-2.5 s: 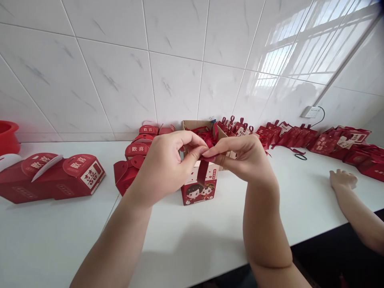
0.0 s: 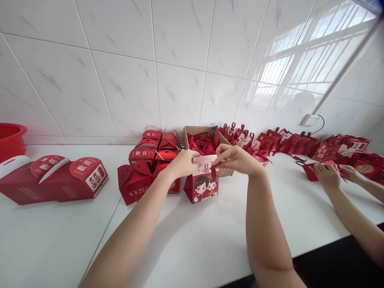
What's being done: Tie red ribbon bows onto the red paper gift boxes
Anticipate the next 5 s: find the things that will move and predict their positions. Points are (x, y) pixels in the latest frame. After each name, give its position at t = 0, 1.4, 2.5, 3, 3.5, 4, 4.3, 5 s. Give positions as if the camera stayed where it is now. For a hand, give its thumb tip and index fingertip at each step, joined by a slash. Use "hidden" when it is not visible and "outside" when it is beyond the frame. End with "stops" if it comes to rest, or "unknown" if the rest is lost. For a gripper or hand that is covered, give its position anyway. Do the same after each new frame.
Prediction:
cartoon couple gift box: (202, 179) (209, 163) (211, 171) (209, 171) (208, 176) (210, 202) (196, 181) (216, 178)
dark red strap handle: hidden (226, 166) (217, 172) (213, 146) (200, 153) (194, 164) (206, 182) (203, 180)
left hand: (201, 165)/(199, 167) (204, 162)/(226, 156) (206, 161)/(219, 161) (215, 157)/(200, 145) (186, 159)/(178, 154) (173, 131)/(173, 132) (193, 164)/(209, 162) (211, 170)/(223, 169)
right hand: (215, 168)/(210, 166) (228, 162)/(224, 164) (224, 158)/(227, 145) (216, 146)/(229, 150) (215, 148)/(228, 152) (215, 182)/(224, 183) (222, 182)/(222, 187) (223, 180)/(223, 190)

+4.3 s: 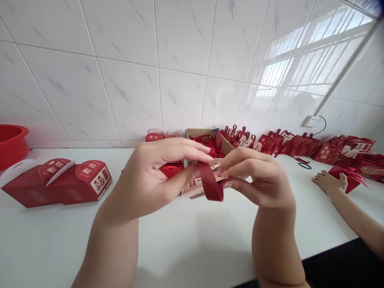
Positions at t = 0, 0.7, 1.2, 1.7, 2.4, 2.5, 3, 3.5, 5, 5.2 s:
cartoon couple gift box: (201, 182) (221, 179) (207, 180) (220, 158) (217, 170) (217, 169) (215, 166) (203, 178) (255, 168) (258, 171)
dark red strap handle: (211, 183) (208, 181) (218, 183) (218, 186) (207, 167) (207, 168) (206, 157) (198, 157) (261, 154) (266, 159)
left hand: (198, 166)/(213, 164) (215, 171)/(227, 170) (214, 180)/(222, 176) (208, 164)/(229, 179) (204, 169)/(226, 156) (204, 169)/(226, 160) (207, 158)/(216, 160) (201, 163)/(208, 168) unknown
right hand: (226, 184)/(226, 188) (227, 182)/(227, 191) (226, 173)/(230, 179) (229, 171)/(223, 163) (224, 164)/(225, 170) (225, 163)/(227, 170) (220, 157)/(225, 162) (208, 160)/(216, 164) (245, 182)/(258, 178) (250, 182)/(263, 181)

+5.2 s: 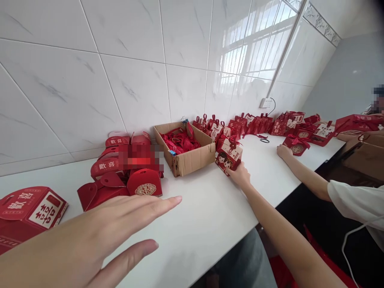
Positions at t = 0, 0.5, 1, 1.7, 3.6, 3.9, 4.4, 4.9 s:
cartoon couple gift box: (229, 155) (224, 154) (227, 154) (218, 150) (216, 153) stops
red gift box with ribbon bow: hidden hidden hidden hidden (206, 206) (206, 206) (195, 207) (192, 211)
right hand: (224, 166)/(235, 162) (216, 166)/(226, 162) (223, 166)/(232, 164) (213, 160)/(220, 155) (225, 217)/(234, 193) (230, 213)/(227, 179) (213, 221)/(206, 183) (209, 224)/(208, 178)

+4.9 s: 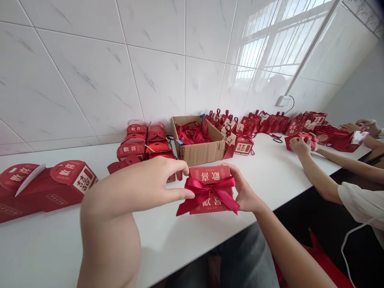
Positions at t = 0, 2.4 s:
red gift box with ribbon bow: (210, 190) (290, 151)
right hand: (220, 206)/(222, 166) (250, 183)/(258, 177)

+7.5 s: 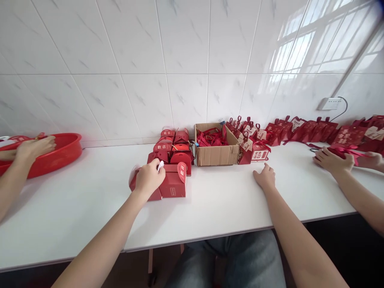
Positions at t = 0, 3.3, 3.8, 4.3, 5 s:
red gift box with white-backed flap: (144, 185) (157, 167) stops
red gift box with rounded flaps: (173, 181) (180, 175) stops
long red ribbon: hidden (223, 131) (217, 142) (208, 159) (202, 165)
right hand: (255, 171)/(266, 164) (229, 129)/(227, 128) unknown

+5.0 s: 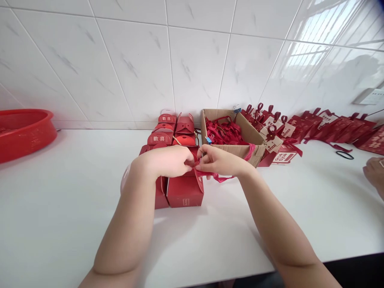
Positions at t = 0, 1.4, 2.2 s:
red gift box with rounded flaps: (185, 188) (207, 186) (217, 192)
long red ribbon: (221, 177) (211, 168) (219, 174)
left hand: (188, 171)/(183, 174) (191, 165)/(189, 168) (199, 167)/(195, 172)
right hand: (198, 168)/(200, 161) (219, 188)/(204, 165) (213, 168)/(215, 175)

